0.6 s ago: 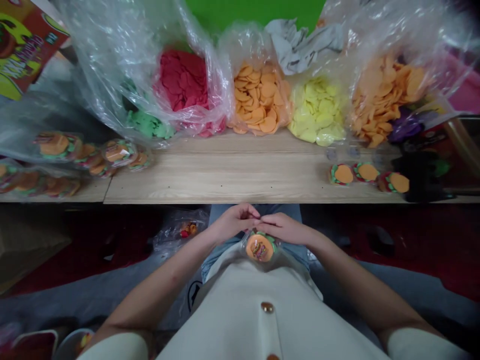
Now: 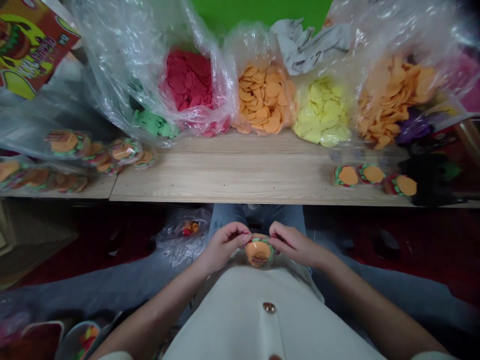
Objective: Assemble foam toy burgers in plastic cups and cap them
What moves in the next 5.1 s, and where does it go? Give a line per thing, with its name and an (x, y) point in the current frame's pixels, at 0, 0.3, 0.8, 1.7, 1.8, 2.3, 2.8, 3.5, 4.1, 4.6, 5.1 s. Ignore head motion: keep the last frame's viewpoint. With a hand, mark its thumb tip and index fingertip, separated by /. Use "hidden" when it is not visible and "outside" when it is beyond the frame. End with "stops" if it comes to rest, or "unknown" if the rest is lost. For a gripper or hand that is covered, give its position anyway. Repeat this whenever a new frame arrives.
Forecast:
foam burger in labeled clear plastic cup: (259, 251) (257, 250) (289, 197) (328, 168) (330, 168) (321, 168) (319, 170) (305, 163) (283, 156) (224, 178) hidden
left hand: (251, 237)/(250, 239) (250, 234)/(250, 231) (282, 204)/(274, 193) (305, 174)/(299, 167) (305, 172)/(298, 165) (295, 166)/(291, 168) (296, 167)/(296, 168) (277, 159)/(280, 159) (266, 157)/(266, 155) (234, 177)/(233, 171) unknown
right hand: (270, 241)/(276, 245) (266, 233)/(273, 240) (292, 197)/(284, 206) outside (477, 190)/(469, 195) (462, 193)/(464, 194) (452, 203)/(450, 206) (305, 184)/(317, 157) (299, 193)/(294, 194) (250, 197)/(247, 199) (238, 220)/(234, 222)

